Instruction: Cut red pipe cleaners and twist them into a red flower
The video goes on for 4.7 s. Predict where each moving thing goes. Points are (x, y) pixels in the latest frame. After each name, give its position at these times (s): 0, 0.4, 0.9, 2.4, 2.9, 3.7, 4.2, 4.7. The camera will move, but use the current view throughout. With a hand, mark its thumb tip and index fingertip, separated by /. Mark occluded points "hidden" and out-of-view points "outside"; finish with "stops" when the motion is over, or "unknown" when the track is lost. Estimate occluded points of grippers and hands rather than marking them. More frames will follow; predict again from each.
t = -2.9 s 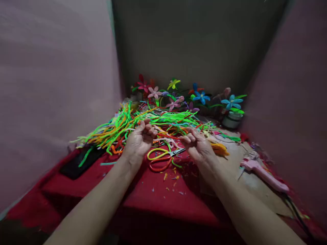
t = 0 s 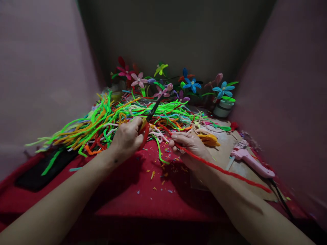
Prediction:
red pipe cleaner: (212, 165) (216, 161) (219, 156) (203, 165) (205, 165) (224, 158) (223, 157) (226, 159)
scissors with red and yellow handles: (148, 120) (153, 136) (152, 137) (152, 124) (152, 126) (152, 138) stops
left hand: (150, 133)/(144, 133) (144, 140)/(147, 141) (141, 138)/(145, 140) (168, 134)/(165, 133) (168, 135)/(165, 138) (143, 142)/(145, 145) (145, 142)/(146, 147) (141, 144)/(144, 148)
right hand: (172, 136)/(171, 136) (177, 134)/(177, 134) (176, 137)/(178, 136) (167, 144)/(168, 143) (166, 139)/(169, 143) (175, 135)/(176, 135) (174, 134)/(174, 135) (174, 135)/(172, 135)

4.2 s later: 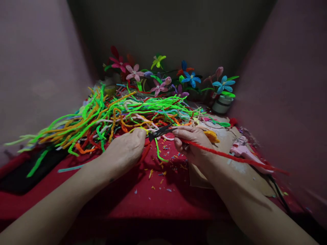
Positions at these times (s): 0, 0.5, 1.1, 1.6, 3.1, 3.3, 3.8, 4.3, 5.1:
red pipe cleaner: (225, 155) (229, 157) (228, 157) (217, 152) (171, 141) (169, 140) (161, 140) (162, 138) (152, 131)
scissors with red and yellow handles: (149, 136) (148, 137) (147, 138) (142, 123) (134, 117) (142, 121) (132, 116) (139, 122) (129, 115)
left hand: (141, 140)/(142, 145) (138, 142)/(141, 146) (134, 142)/(138, 147) (160, 134)/(158, 134) (157, 121)/(152, 124) (165, 130)/(160, 133) (155, 123)/(146, 121) (160, 129)/(157, 127) (153, 121)/(148, 121)
right hand: (173, 131)/(173, 132) (173, 133)/(170, 132) (174, 134)/(172, 134) (172, 130)/(172, 132) (165, 139)/(167, 142) (164, 139)/(167, 144) (162, 146)/(159, 148) (162, 142)/(163, 146) (161, 144)/(162, 144)

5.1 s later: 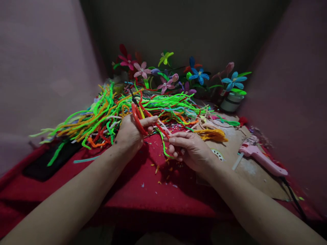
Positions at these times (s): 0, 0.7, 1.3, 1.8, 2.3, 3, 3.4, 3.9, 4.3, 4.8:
red pipe cleaner: (159, 127) (161, 124) (155, 117) (154, 115) (179, 100) (170, 103) (168, 100) (165, 104) (183, 97) (140, 107)
scissors with red and yellow handles: (137, 111) (149, 118) (144, 115) (145, 115) (154, 117) (162, 127) (162, 128) (162, 129) (148, 134) (131, 138)
left hand: (161, 118)/(156, 117) (169, 128)/(166, 131) (165, 124)/(159, 126) (164, 124)/(162, 125) (155, 128)/(155, 125) (152, 131)/(154, 131) (151, 131)/(154, 131) (151, 133)/(156, 133) (145, 139)/(139, 141) (149, 106)/(148, 109)
right hand: (168, 140)/(169, 141) (168, 138)/(170, 142) (169, 139)/(170, 140) (172, 139)/(172, 138) (189, 124)/(190, 124) (186, 127)/(188, 127) (186, 127)/(189, 127) (186, 127)/(186, 127) (191, 120)/(192, 119) (178, 128)/(179, 130)

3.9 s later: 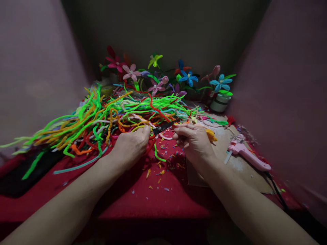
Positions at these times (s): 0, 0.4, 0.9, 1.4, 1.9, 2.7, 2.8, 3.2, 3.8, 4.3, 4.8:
red pipe cleaner: (153, 107) (171, 100) (127, 111) (163, 128) (164, 134) (160, 136) (160, 136) (161, 127) (154, 125) stops
scissors with red and yellow handles: (152, 132) (138, 138) (114, 144) stops
left hand: (141, 137)/(146, 137) (136, 143)/(129, 145) (136, 109)/(135, 112) (165, 129)/(164, 130) (162, 130)/(159, 135) (163, 135)/(160, 136) (163, 135)/(159, 139) (165, 138)/(162, 138) (162, 134)/(160, 136) (161, 131)/(158, 132) (158, 127)/(157, 129)
right hand: (175, 130)/(176, 129) (180, 122)/(181, 122) (167, 131)/(169, 132) (166, 129)/(165, 132) (163, 131)/(164, 137) (158, 138)/(159, 148) (158, 139)/(157, 147) (156, 151)/(155, 157) (158, 142)/(152, 150) (158, 139)/(155, 148) (159, 142)/(158, 146)

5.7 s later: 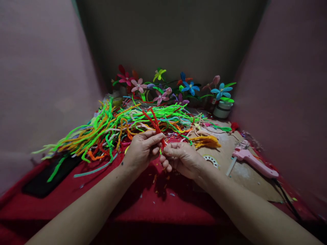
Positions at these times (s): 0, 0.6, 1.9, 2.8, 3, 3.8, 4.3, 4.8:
red pipe cleaner: (159, 132) (159, 139) (160, 144) (160, 142) (155, 143) (164, 134) (162, 135) (163, 136)
left hand: (166, 136)/(161, 141) (161, 130)/(157, 134) (161, 129)/(155, 136) (157, 125)/(154, 134) (137, 111)/(140, 118) (170, 141)/(166, 142) (169, 140)/(161, 141) (170, 141)/(164, 141)
right hand: (163, 149)/(163, 154) (161, 152)/(167, 155) (160, 156)/(165, 159) (162, 154)/(168, 158) (160, 156)/(167, 160) (167, 143)/(168, 149) (165, 146)/(166, 150) (165, 145)/(165, 150)

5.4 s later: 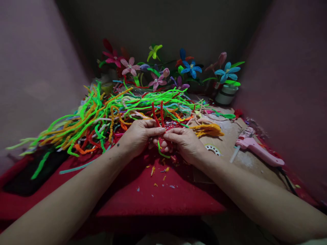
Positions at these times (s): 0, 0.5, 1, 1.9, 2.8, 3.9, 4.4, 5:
red pipe cleaner: (161, 125) (161, 125) (163, 137) (152, 136) (165, 120) (164, 135) (160, 143) (163, 134)
left hand: (166, 131)/(160, 133) (167, 133)/(165, 133) (163, 136)/(163, 139) (166, 137)/(164, 137) (162, 129)/(161, 133) (165, 135)/(163, 140) (167, 132)/(163, 139) (164, 129)/(163, 132)
right hand: (163, 135)/(164, 139) (164, 134)/(167, 137) (165, 141)/(168, 144) (165, 136)/(168, 141) (164, 134)/(167, 137) (163, 141)/(165, 144) (161, 143)/(169, 141) (161, 140)/(161, 143)

